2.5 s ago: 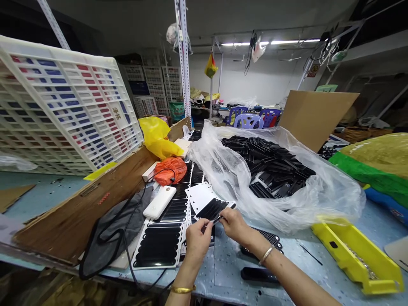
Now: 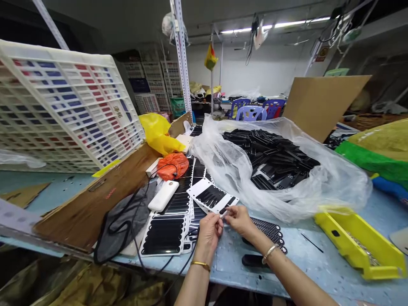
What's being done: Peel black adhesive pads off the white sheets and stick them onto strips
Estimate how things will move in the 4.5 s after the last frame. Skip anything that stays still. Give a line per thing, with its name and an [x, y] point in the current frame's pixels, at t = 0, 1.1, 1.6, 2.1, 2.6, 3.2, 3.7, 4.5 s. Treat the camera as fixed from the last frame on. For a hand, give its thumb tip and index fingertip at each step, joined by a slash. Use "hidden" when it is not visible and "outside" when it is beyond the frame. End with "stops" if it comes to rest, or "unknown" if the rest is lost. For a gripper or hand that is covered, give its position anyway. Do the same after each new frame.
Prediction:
black adhesive pad: [228, 209] [228, 210] [250, 199] [282, 225] [283, 244] [271, 241] [270, 235] [276, 240]
left hand: [222, 213]/[220, 221] [223, 217]/[223, 226] [223, 214]/[220, 218] [229, 217]/[223, 218] [221, 217]/[213, 212] [253, 227]/[248, 239] [255, 228]/[249, 233] [259, 231]/[253, 233]
right hand: [225, 218]/[222, 215] [219, 216]/[224, 218] [255, 196]/[258, 202] [300, 222]/[294, 223] [301, 242]/[294, 238] [299, 253]/[294, 248] [294, 243]/[290, 235] [297, 250]/[296, 251]

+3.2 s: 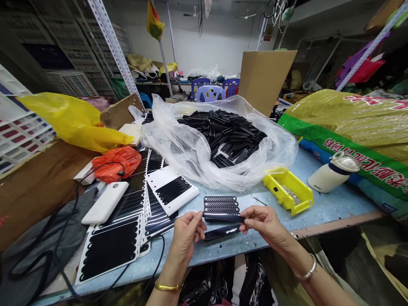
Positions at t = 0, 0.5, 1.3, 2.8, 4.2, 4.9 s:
black adhesive pad: [222, 218] [222, 213] [228, 215] [230, 212] [219, 220] [219, 219]
left hand: [205, 211]/[203, 223] [207, 211]/[204, 217] [213, 212]/[210, 215] [207, 222]/[203, 216] [208, 223]/[208, 218] [209, 222]/[208, 217]
right hand: [243, 221]/[241, 218] [242, 213]/[239, 206] [245, 218]/[244, 219] [242, 216]/[240, 215] [235, 221]/[232, 221] [234, 220]/[232, 219]

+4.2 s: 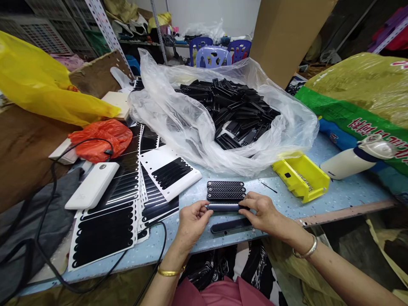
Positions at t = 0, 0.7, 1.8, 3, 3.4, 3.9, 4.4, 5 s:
black adhesive pad: [224, 207] [224, 206] [224, 205] [227, 204] [237, 203] [245, 205] stops
black plastic strip: [224, 208] [224, 208] [224, 206] [227, 205] [238, 204] [246, 206] stops
thin black pick tool: [269, 187] [269, 187] [269, 187] [269, 187] [270, 186] [274, 197] [261, 211] [256, 210]
left hand: [212, 210]/[212, 204] [213, 210]/[212, 204] [214, 202]/[210, 205] [213, 202]/[209, 203] [228, 204]/[231, 204] [242, 205]/[247, 208] stops
right hand: [241, 208]/[238, 208] [241, 207]/[238, 206] [239, 207]/[236, 205] [261, 195]/[260, 197] [271, 192]/[270, 192] [279, 202]/[277, 208] [268, 214]/[266, 221] [262, 213]/[261, 221]

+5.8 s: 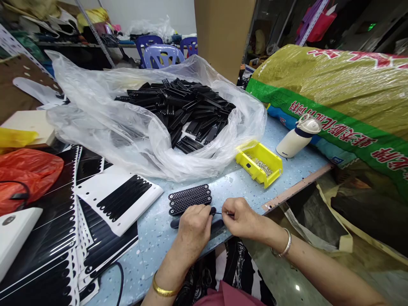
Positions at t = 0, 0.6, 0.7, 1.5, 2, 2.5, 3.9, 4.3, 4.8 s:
black plastic strip: [212, 212] [212, 211] [212, 211] [213, 212] [213, 212] [212, 212] [211, 213] [211, 214] [206, 218]
thin black pick tool: [221, 213] [219, 214] [219, 214] [219, 214] [218, 215] [217, 214] [225, 188] stops
left hand: [208, 213]/[213, 215] [208, 213]/[213, 215] [208, 214]/[214, 215] [209, 214]/[215, 215] [208, 214]/[215, 216] [209, 214]/[214, 216] [209, 214]/[214, 214] [209, 214]/[215, 213] [200, 219]/[205, 213]
right hand: [226, 213]/[225, 220] [224, 216]/[222, 222] [224, 215]/[224, 223] [221, 216]/[220, 224] [224, 217]/[223, 225] [222, 216]/[222, 226] [218, 211]/[212, 210] [216, 210]/[212, 212] [214, 209]/[215, 210]

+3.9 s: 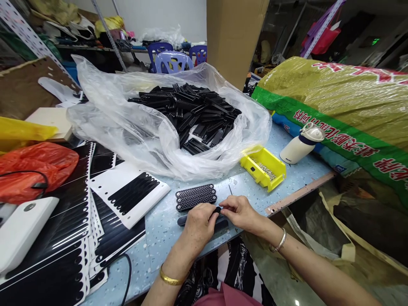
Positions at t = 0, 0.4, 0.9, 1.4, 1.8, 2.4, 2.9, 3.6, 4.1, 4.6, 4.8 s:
black adhesive pad: [216, 210] [216, 209] [212, 211] [200, 217] [200, 215] [202, 217] [203, 218] stops
black plastic strip: [216, 212] [216, 213] [212, 215] [200, 223] [201, 222] [203, 223] stops
left hand: [214, 212]/[219, 213] [215, 212]/[220, 212] [206, 216]/[211, 211] [187, 219]/[188, 221] [186, 219]/[188, 227] stops
right hand: [223, 211]/[217, 209] [221, 209]/[217, 211] [219, 208]/[220, 209] [219, 207]/[220, 209] [218, 207]/[219, 208] [218, 209]/[220, 210] [220, 210]/[222, 211] [222, 212]/[223, 213] [222, 213]/[223, 214] stops

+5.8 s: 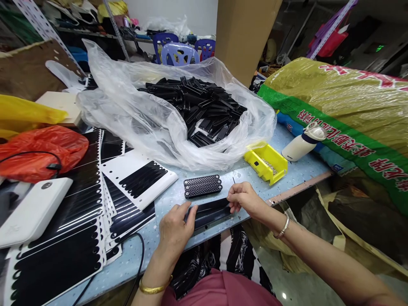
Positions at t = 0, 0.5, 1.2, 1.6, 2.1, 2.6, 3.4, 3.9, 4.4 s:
left hand: [195, 206]/[193, 205] [200, 208]/[203, 212] stops
right hand: [228, 199]/[229, 200] [221, 200]/[228, 201] [225, 202]/[230, 203] [226, 200]/[230, 201] [225, 199]/[229, 201] [225, 199]/[230, 201] [225, 199]/[230, 201] [222, 198]/[229, 199] [218, 202]/[225, 202]

